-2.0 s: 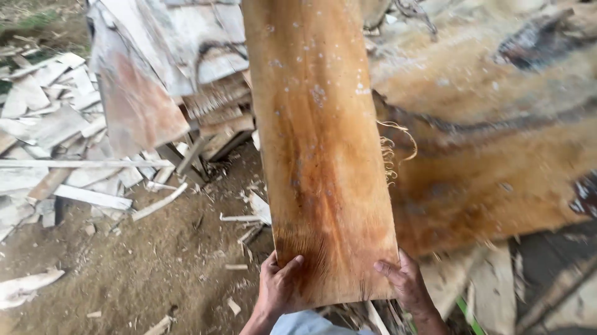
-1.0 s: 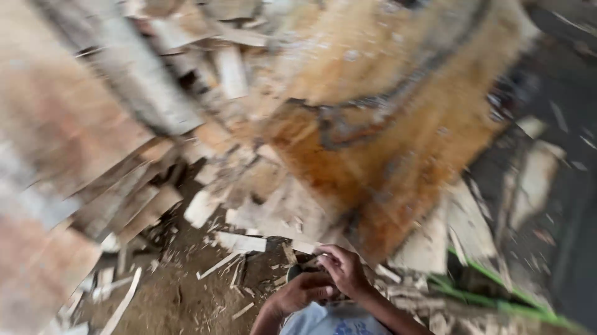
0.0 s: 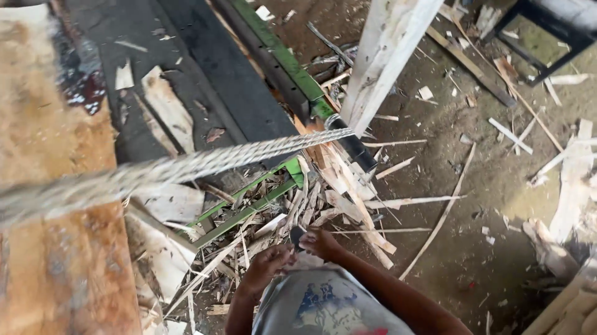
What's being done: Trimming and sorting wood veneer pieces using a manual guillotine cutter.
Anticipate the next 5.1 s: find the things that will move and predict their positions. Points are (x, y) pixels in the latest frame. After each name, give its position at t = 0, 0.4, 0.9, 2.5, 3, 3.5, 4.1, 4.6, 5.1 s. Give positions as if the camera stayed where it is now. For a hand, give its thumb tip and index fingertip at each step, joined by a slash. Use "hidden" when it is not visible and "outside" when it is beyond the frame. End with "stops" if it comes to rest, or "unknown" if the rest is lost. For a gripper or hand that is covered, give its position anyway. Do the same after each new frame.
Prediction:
forked orange veneer scrap: hidden (359, 80) (359, 80) (288, 89) (293, 66) (302, 65) outside (314, 44) hidden
left hand: (286, 252)/(294, 250) (288, 238)/(292, 236) (304, 216)/(309, 211) unknown
right hand: (300, 243)/(301, 242) (336, 225)/(334, 223) (329, 230)/(332, 228) (303, 157)/(293, 147) (310, 134)/(304, 128) (324, 124)/(327, 108) (304, 32)/(294, 5) (327, 160)/(312, 149) (291, 211)/(277, 208)

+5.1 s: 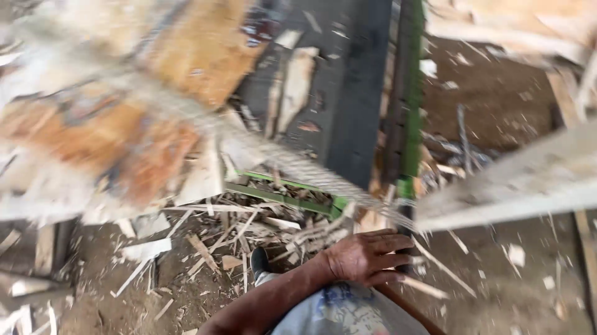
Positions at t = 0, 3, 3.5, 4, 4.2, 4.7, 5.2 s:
long veneer sheet with dark bark knot: (173, 102) (363, 64) (334, 127) (336, 122) (332, 111) (339, 125) (347, 114)
green guillotine blade lever with black handle: (408, 102) (408, 102) (408, 102) (408, 102) (408, 102) (408, 102) (439, 82)
right hand: (324, 252)/(315, 239) (282, 150)/(286, 146) (324, 208)/(328, 203) (393, 248)/(396, 242) (415, 257)/(418, 251) (428, 251)/(442, 241) (429, 223)/(437, 198)

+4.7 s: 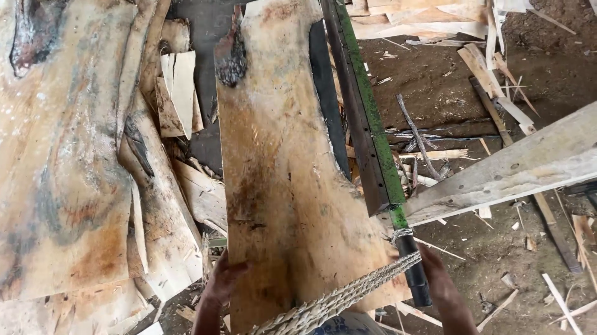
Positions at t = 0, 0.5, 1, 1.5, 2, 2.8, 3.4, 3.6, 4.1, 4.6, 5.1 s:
long veneer sheet with dark bark knot: (285, 167) (289, 156) (287, 146) (286, 142) (282, 127) (285, 118) (289, 120) (286, 120) (279, 131) stops
green guillotine blade lever with black handle: (366, 116) (367, 110) (355, 118) (351, 120) (345, 118) (346, 123) (349, 127) (349, 125) (361, 129) (369, 139) (369, 139)
left hand: (248, 265)/(243, 241) (253, 250)/(248, 230) (256, 225)/(254, 211) (256, 223)/(252, 207) (258, 196)/(254, 180) (264, 168)/(258, 155) (269, 172)/(264, 161) (265, 171)/(260, 160) (255, 175)/(250, 163) (322, 180)/(304, 160) (338, 178)/(315, 160)
right hand: (406, 261)/(413, 245) (405, 267)/(402, 230) (384, 263)/(387, 233) (377, 264)/(379, 248) (386, 266)/(389, 241) (381, 261)/(389, 243) (376, 263)/(383, 245) (382, 265)/(391, 244) (389, 257)/(397, 244) (341, 223)/(354, 215) (381, 260)/(384, 268)

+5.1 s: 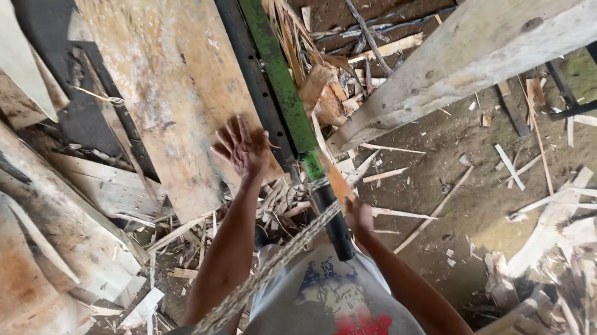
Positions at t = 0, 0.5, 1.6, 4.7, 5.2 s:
long veneer sheet with dark bark knot: (173, 93) (182, 82) (213, 114) outside outside
triangular orange veneer offcut: (334, 175) (351, 141) (2, 65) outside outside
left hand: (267, 130)/(235, 115) (270, 130)/(239, 115) (190, 188)/(176, 185) outside/(33, 333) unknown
right hand: (344, 199)/(350, 205) (381, 181)/(378, 175) (107, 116)/(121, 105) outside outside

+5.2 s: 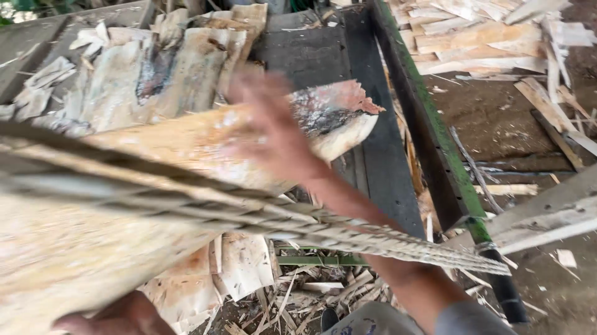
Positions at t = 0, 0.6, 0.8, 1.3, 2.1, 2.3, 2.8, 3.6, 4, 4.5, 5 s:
long veneer sheet with dark bark knot: (204, 176) (146, 171) (178, 182) (298, 172) (352, 150) (359, 154) (357, 146) (345, 140) (338, 144) (338, 138) (356, 126)
green guillotine blade lever with black handle: (434, 135) (434, 135) (434, 135) (434, 135) (434, 135) (434, 135) (421, 126) (406, 123) (394, 129) (390, 132) (414, 128)
right hand: (225, 144)/(235, 84) (341, 168)/(340, 161) (351, 185)/(355, 181) (408, 220)/(419, 218) (385, 222)/(393, 216) (383, 235)/(394, 232) (493, 239)/(467, 248) (452, 260)/(460, 219) (434, 264)/(440, 242) (421, 260)/(432, 244) (450, 260)/(452, 256)

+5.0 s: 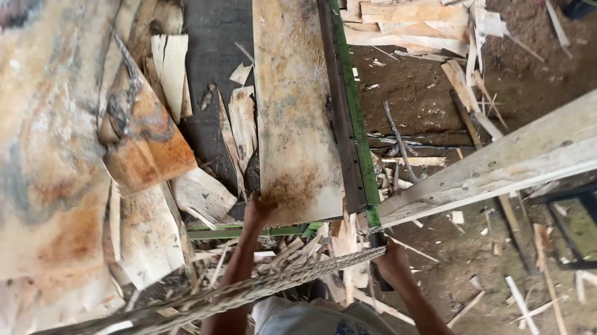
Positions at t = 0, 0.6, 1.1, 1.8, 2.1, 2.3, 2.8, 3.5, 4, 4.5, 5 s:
long veneer sheet with dark bark knot: (294, 107) (300, 101) (300, 101) (286, 95) (271, 123) (271, 134) (269, 140) (251, 126) (135, 146) (162, 157) (174, 142)
green guillotine blade lever with black handle: (353, 116) (373, 110) (351, 108) (354, 109) (349, 119) (353, 129) (353, 129) (353, 129) (347, 128) (340, 129) (340, 133)
left hand: (275, 203)/(262, 191) (451, 223)/(458, 216) (335, 224)/(339, 218) (242, 218)/(242, 211) (227, 243)/(236, 236) (227, 220)/(237, 229) (231, 164)/(251, 172) (237, 154)/(239, 149) (203, 163)/(204, 158) (229, 171)/(230, 176) (223, 160)/(225, 166)
right hand: (371, 250)/(373, 245) (397, 237)/(399, 231) (369, 254)/(369, 242) (377, 252)/(375, 244) (388, 253)/(377, 243) (379, 254)/(360, 239) (318, 239)/(315, 232) (318, 269)/(326, 253) (392, 241)/(380, 221) (365, 246)/(368, 223) (364, 240)/(375, 220)

